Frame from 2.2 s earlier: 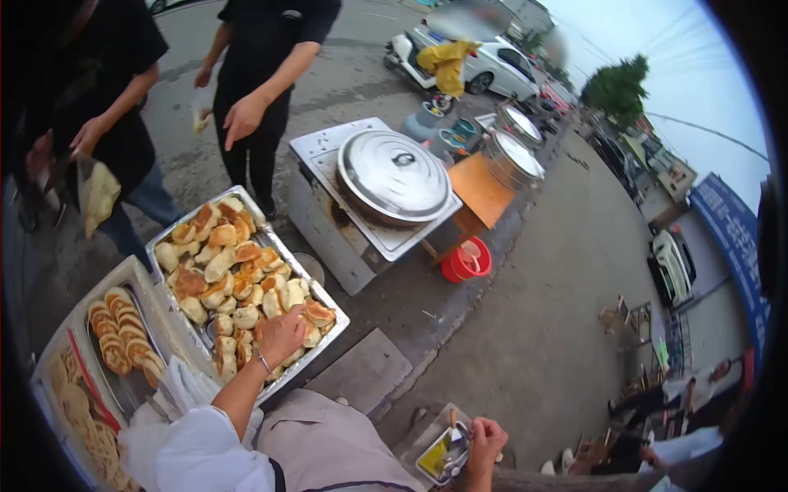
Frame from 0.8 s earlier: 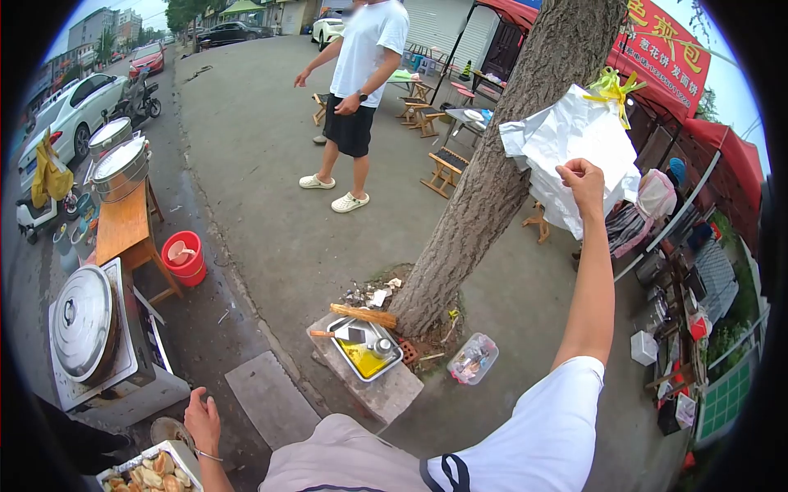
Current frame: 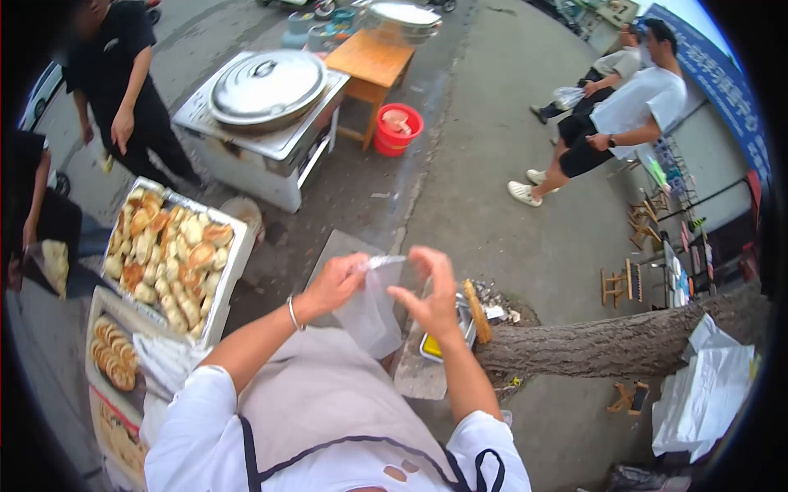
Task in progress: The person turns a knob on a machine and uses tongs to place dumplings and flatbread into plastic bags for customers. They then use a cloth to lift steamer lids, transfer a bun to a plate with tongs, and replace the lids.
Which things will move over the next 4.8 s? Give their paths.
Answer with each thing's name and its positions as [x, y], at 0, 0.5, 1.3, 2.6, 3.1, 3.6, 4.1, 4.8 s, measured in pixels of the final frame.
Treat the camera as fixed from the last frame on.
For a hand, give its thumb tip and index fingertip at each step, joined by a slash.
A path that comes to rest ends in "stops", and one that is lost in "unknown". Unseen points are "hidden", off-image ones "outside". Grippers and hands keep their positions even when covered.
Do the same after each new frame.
clear plastic bag: [369, 305] [267, 273] [164, 286] [125, 267] [139, 291] [132, 286] [140, 249] [105, 227]
pan-fried dumpling: hidden hidden hidden hidden hidden hidden [144, 247] [104, 226]
left hand: [367, 273]/[377, 266] [216, 257]/[225, 251] [157, 306]/[161, 304] [131, 302]/[134, 295] [150, 319]/[155, 309] [125, 310]/[129, 292] [118, 248]/[134, 253] [89, 236]/[96, 236]
right hand: [390, 288]/[406, 255] [332, 252]/[288, 272] [167, 307]/[167, 301] [110, 229]/[107, 249] [134, 298]/[139, 296] [132, 292]/[133, 288] [139, 248]/[140, 240] [106, 210]/[105, 212]

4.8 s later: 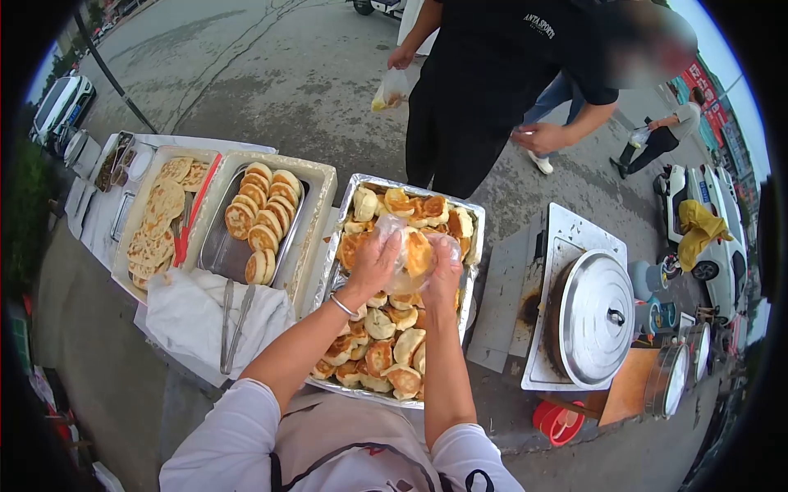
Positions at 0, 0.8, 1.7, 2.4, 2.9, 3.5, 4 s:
clear plastic bag: [416, 255] [370, 225] [172, 284] [149, 287] [125, 270] [124, 289] [114, 297]
metal tongs: [235, 326] [235, 326] [235, 326] [238, 307] [268, 261] [241, 253] [180, 282]
small round flatbread: [256, 267] [256, 267] [256, 267] [256, 267] [256, 267] [234, 240] [184, 279]
pan-fried dumpling: [417, 252] [366, 239] [166, 279] [156, 276] [127, 270] [126, 290] [115, 297]
left hand: [396, 234]/[399, 233] [311, 188]/[328, 189] [146, 269]/[152, 266] [125, 291]/[128, 304] [113, 269]/[128, 259] [110, 279]/[122, 266] [102, 282]/[118, 276]
right hand: [442, 241]/[438, 236] [453, 211]/[458, 199] [208, 293]/[207, 289] [225, 337]/[242, 326] [268, 273]/[283, 278] [244, 272]/[249, 264] [185, 296]/[177, 278]

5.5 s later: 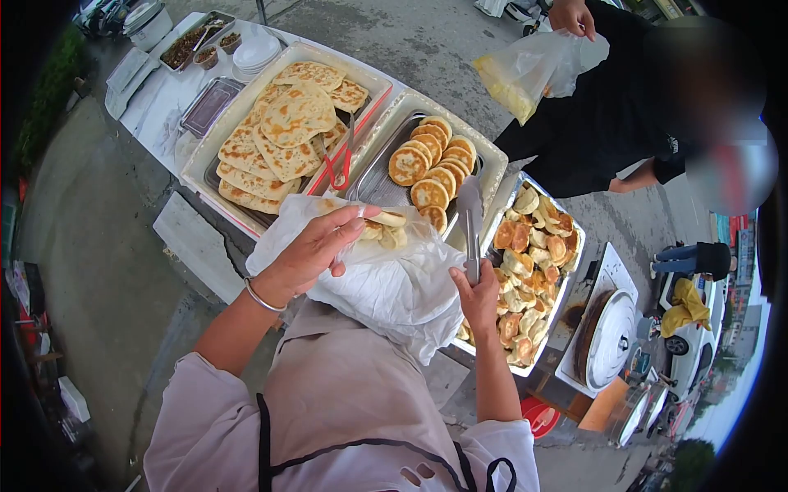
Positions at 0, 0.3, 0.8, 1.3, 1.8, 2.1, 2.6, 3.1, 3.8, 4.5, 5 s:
clear plastic bag: [384, 234] [387, 235] [435, 239] [497, 235] [516, 200] [524, 194] [527, 178] [529, 122] [559, 73] stops
metal tongs: [472, 228] [476, 209] [487, 172] [537, 223] [548, 225] [556, 249] [542, 254] [527, 237] [451, 260] [393, 271] [393, 271]
small round flatbread: [384, 218] [390, 218] [456, 228] [509, 237] [527, 214] [534, 207] [537, 196] [532, 140] [564, 96] hidden hidden
pan-fried dumpling: [389, 236] [392, 238] [443, 233] [487, 229] [522, 226] [527, 219] [532, 210] [533, 158] [559, 114] hidden hidden
left hand: [359, 226]/[376, 212] [361, 228]/[378, 214] [445, 214]/[453, 228] [511, 202]/[512, 212] [539, 164]/[534, 172] [552, 157]/[547, 164] [560, 129]/[556, 134] [558, 86]/[553, 71] [397, 223]/[405, 203] [408, 319]/[417, 314] [479, 409]/[478, 406]
right hand: [449, 271]/[470, 263] [433, 244]/[443, 246] [447, 238]/[456, 228] [527, 219]/[513, 226] [542, 225]/[526, 228] [544, 254]/[533, 258] [539, 270]/[527, 268] [529, 255]/[517, 255] [443, 303]/[448, 291] [425, 373]/[433, 363] [442, 448]/[442, 446]

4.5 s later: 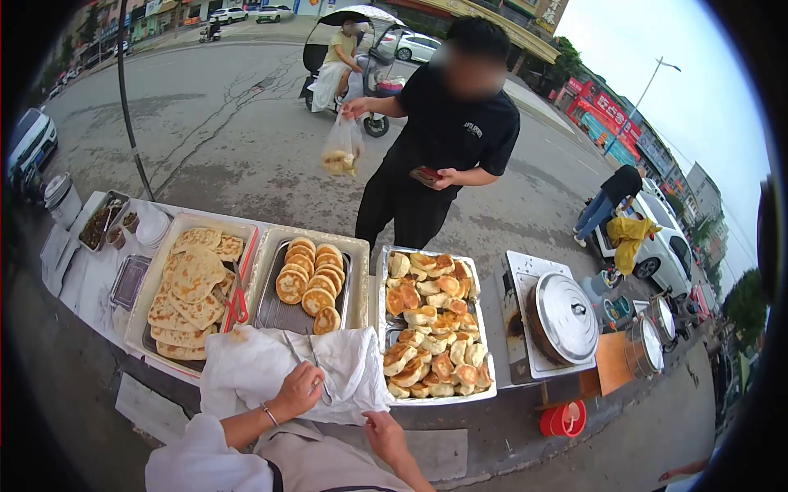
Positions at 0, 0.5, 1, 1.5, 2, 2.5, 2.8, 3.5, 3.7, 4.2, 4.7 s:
metal tongs: [308, 363] [308, 363] [308, 363] [311, 358] [327, 384] [330, 369] [327, 370] [321, 374] [321, 374] [522, 431] [597, 487]
white plate: [151, 228] [151, 228] [151, 228] [151, 228] [151, 228] [151, 228] [151, 227] [124, 237] [122, 223] [366, 286] [559, 357]
left hand: [321, 386]/[322, 379] [440, 434]/[438, 433] [432, 406]/[431, 405] [322, 374]/[312, 379] [280, 386]/[278, 382] [135, 261]/[138, 267] [143, 239]/[146, 248] [120, 246]/[118, 229] [111, 232]/[106, 225] [374, 317]/[370, 309] [571, 361]/[569, 353]
right hand: [366, 427]/[367, 416] [455, 491]/[455, 490] [478, 482]/[477, 479] [471, 430]/[469, 429] [315, 410]/[315, 404] [309, 392]/[309, 402] [301, 382]/[299, 389] [306, 386]/[305, 389] [309, 390]/[309, 391] [521, 453]/[520, 451] [588, 490]/[588, 489]

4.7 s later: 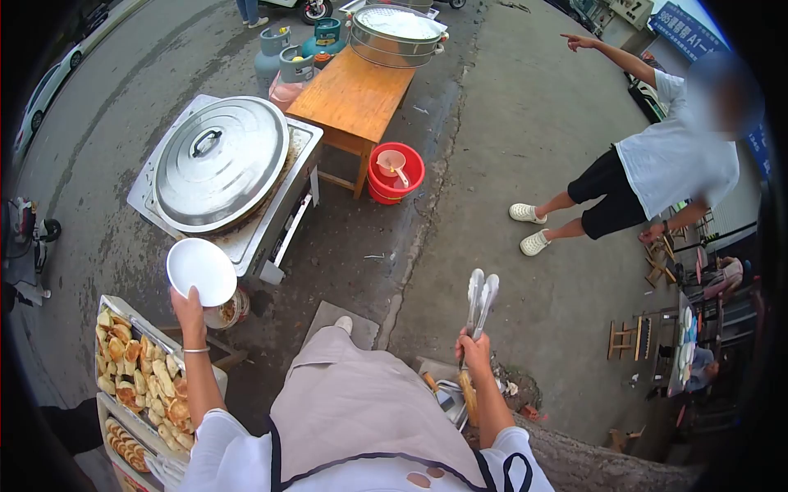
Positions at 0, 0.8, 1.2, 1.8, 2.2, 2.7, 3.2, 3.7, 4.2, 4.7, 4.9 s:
metal tongs: [478, 310] [541, 58] [548, 27] [531, 8] outside outside outside outside outside outside outside
white plate: [201, 272] [356, 317] [432, 151] [478, 88] [493, 82] [476, 45] outside outside [367, 1] [363, 3] [361, 5]
left hand: [192, 289]/[184, 279] [366, 285]/[351, 301] [443, 129]/[431, 137] [488, 81]/[486, 79] [499, 78]/[501, 79] [487, 42]/[483, 49] outside outside outside/[378, 3] outside/[370, 2] [372, 0]/[369, 4]
right hand: [460, 339]/[460, 335] [541, 88]/[535, 78] [548, 48]/[542, 38] [535, 22]/[531, 18] [512, 7]/[508, 6] outside outside outside outside outside outside

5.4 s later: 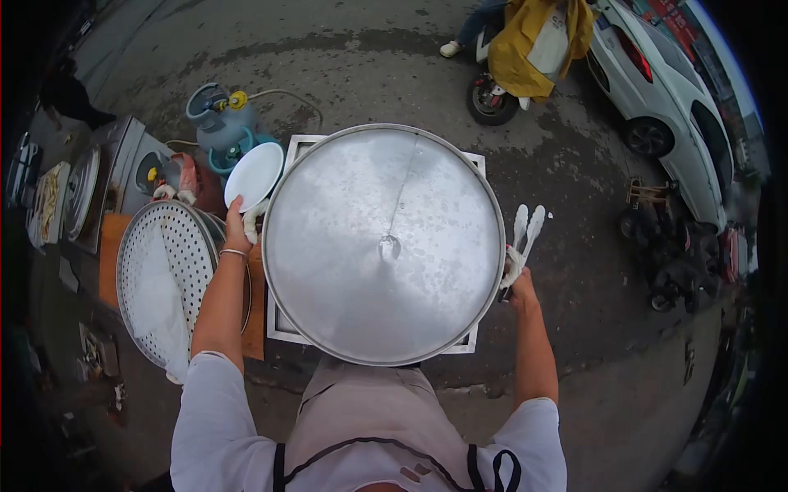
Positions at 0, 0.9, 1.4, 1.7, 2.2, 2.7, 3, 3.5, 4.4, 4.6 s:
metal tongs: [522, 246] [522, 252] [524, 255] [545, 236] [362, 220] [181, 211] [185, 202] [194, 191] [477, 250] [507, 258]
white plate: [254, 177] [252, 176] [247, 174] [235, 157] [106, 223] [78, 300] [83, 295] [86, 297] [87, 412] [176, 405]
stacked steamer tiers with lid: [384, 244] [379, 246] [379, 247] [382, 230] [231, 226] [142, 288] [147, 279] [148, 291] [147, 301] [147, 301]
left hand: [239, 195]/[257, 193] [241, 196]/[254, 192] [236, 193]/[252, 190] [223, 178]/[241, 174] [105, 244]/[116, 233] [79, 318]/[85, 311] [87, 309]/[93, 302] [90, 313]/[97, 307] [107, 441]/[104, 427] [180, 439]/[181, 424]
right hand: [506, 258]/[501, 252] [509, 251]/[497, 249] [513, 254]/[504, 248] [531, 236]/[519, 227] [391, 152]/[382, 155] [170, 222]/[178, 223] [178, 213]/[187, 214] [185, 191]/[199, 206] [491, 258]/[482, 269] [523, 268]/[509, 275]

